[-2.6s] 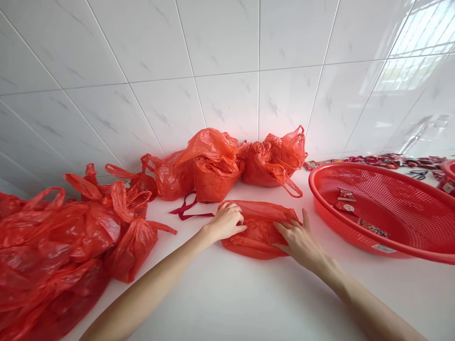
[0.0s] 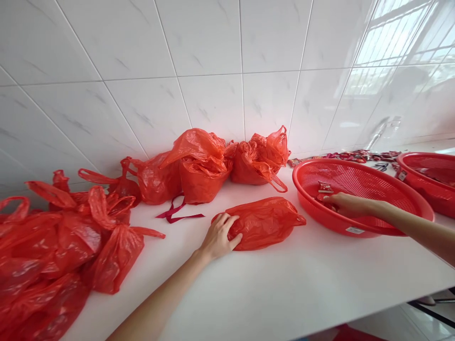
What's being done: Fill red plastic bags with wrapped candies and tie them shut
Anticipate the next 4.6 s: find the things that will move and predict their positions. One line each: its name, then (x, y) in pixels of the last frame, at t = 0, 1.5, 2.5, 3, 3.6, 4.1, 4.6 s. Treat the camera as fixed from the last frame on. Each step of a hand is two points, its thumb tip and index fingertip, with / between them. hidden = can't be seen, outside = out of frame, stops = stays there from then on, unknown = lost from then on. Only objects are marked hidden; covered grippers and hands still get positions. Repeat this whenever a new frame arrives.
red plastic bag: (262, 224) (261, 225) (247, 229) stops
red candy packet with black character: hidden (312, 173) (264, 212) (274, 209) (271, 216) (272, 214) (268, 210)
red and white candy packet: hidden hidden (252, 215) (256, 208) (256, 220) (252, 224) (258, 250)
left hand: (240, 232)/(240, 217) (240, 234)/(243, 221) (247, 239)/(253, 219) (268, 250)/(266, 229) (253, 245)/(260, 230) (250, 230)/(248, 217) (255, 237)/(259, 224)
right hand: (333, 196)/(332, 200) (311, 177)/(306, 176) (261, 209)/(257, 209) (270, 198)/(268, 206) (263, 205)/(260, 214) (266, 202)/(261, 210) (261, 205)/(256, 211)

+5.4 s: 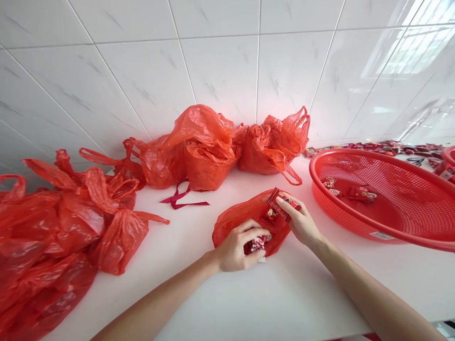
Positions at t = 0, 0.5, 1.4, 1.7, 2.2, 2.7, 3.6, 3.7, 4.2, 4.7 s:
red plastic bag: (252, 222) (259, 212) stops
red candy packet with black character: (283, 203) (285, 200) (264, 212) (266, 213) (262, 211) (261, 214) (262, 209) (263, 209) (261, 214) (261, 217)
red and white candy packet: (257, 244) (244, 216) (241, 212) stops
left hand: (264, 251)/(271, 235) (248, 218)/(249, 204) (257, 213)/(255, 229) (254, 212)/(257, 232) (251, 214)/(252, 235) (255, 219)/(252, 240) (253, 217)/(251, 230) (251, 216)/(252, 227) (242, 209)/(251, 201) (261, 232)/(258, 205)
right hand: (276, 197)/(268, 199) (285, 189)/(279, 198) (265, 222)/(264, 220) (266, 224)/(268, 222) (270, 212)/(262, 218) (271, 211)/(266, 221) (272, 208)/(268, 217) (272, 208)/(267, 216) (271, 216)/(262, 204) (269, 215)/(267, 198)

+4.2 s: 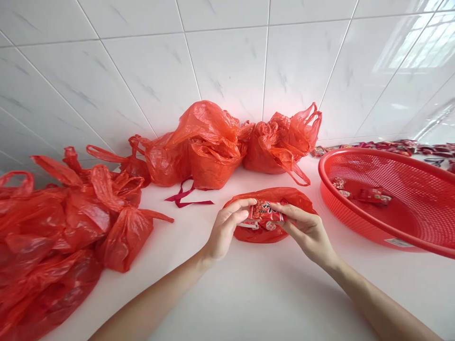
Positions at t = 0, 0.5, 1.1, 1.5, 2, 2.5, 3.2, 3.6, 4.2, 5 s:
red candy packet with black character: (268, 216) (268, 219) (268, 223) (271, 222) (270, 224) (268, 220) (286, 195) (268, 208) stops
red and white candy packet: (246, 211) (246, 211) (246, 211) (246, 211) (246, 211) (246, 211) (245, 215) (245, 213) (247, 217) (268, 229)
left hand: (248, 210)/(257, 203) (268, 235)/(264, 207) (266, 222)/(272, 226) (270, 228)/(274, 222) (272, 230)/(278, 224) (268, 222)/(275, 218) (254, 218)/(260, 211) (244, 225)/(248, 201) (246, 216)/(255, 212) (268, 221)/(264, 235)
right hand: (279, 219)/(269, 205) (277, 218)/(274, 200) (277, 218)/(277, 224) (279, 217)/(279, 226) (279, 216)/(280, 225) (275, 218)/(275, 229) (290, 204)/(291, 216) (278, 214)/(276, 209) (269, 218)/(266, 208) (279, 215)/(281, 221)

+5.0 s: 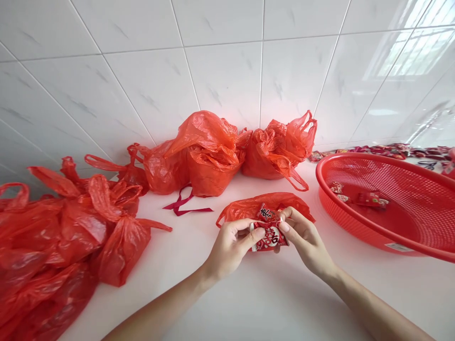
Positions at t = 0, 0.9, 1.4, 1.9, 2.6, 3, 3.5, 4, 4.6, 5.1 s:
red plastic bag: (264, 216) (264, 216) (264, 216) (264, 216) (254, 185) (218, 232) (213, 228) (208, 217) (241, 209) (263, 228)
red and white candy packet: (269, 237) (272, 231) (251, 206) (252, 204) hidden hidden hidden hidden hidden hidden
left hand: (268, 228)/(265, 243) (274, 242)/(268, 240) (244, 227)/(249, 203) (234, 218)/(228, 232) (199, 168)/(206, 160) (207, 142)/(206, 136) (172, 141)/(167, 136) (162, 143)/(157, 137) (186, 150)/(183, 141) (259, 178)/(261, 155)
right hand: (279, 222)/(281, 228) (282, 217)/(292, 227) (287, 213)/(288, 213) (289, 221)/(290, 193) (313, 167)/(301, 144) (280, 194)/(268, 174) (269, 198)/(253, 179) (258, 199)/(247, 199) (290, 161)/(286, 124) (271, 180)/(256, 170)

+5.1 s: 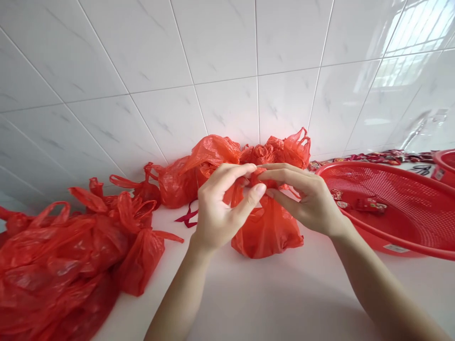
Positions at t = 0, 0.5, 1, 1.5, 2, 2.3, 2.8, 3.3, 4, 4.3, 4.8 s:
red plastic bag: (264, 223) (255, 232) (254, 232) (261, 233) (265, 237) (266, 241) (266, 241) (265, 241) (264, 232) stops
left hand: (260, 188)/(260, 170) (242, 176)/(242, 160) (258, 185)/(259, 180) (258, 181)/(261, 188) (261, 182)/(261, 179) (263, 182)/(264, 181) (257, 177)/(260, 177) (260, 180)/(261, 178) (268, 187)/(266, 180) (263, 185)/(267, 180) (256, 182)/(255, 175)
right hand: (270, 189)/(258, 182) (255, 201)/(253, 199) (258, 185)/(262, 194) (262, 182)/(266, 185) (265, 180)/(271, 181) (264, 183)/(267, 182) (271, 178)/(271, 173) (271, 180)/(268, 175) (278, 172)/(278, 169) (272, 177)/(272, 168) (273, 183)/(279, 182)

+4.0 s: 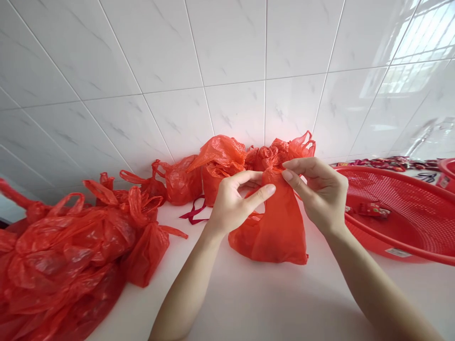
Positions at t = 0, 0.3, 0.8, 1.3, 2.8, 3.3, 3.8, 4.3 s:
red plastic bag: (272, 225) (272, 224) (272, 223) (271, 221) (274, 218) stops
left hand: (275, 186)/(272, 179) (270, 183)/(273, 180) (263, 181)/(262, 175) (268, 189)/(268, 191) (278, 194)/(280, 186) (270, 195)/(276, 190) (269, 190)/(266, 186) (275, 187)/(272, 191)
right hand: (284, 172)/(285, 169) (279, 176)/(279, 168) (280, 182)/(285, 181) (279, 178)/(287, 179) (282, 172)/(291, 176) (285, 170)/(294, 173) stops

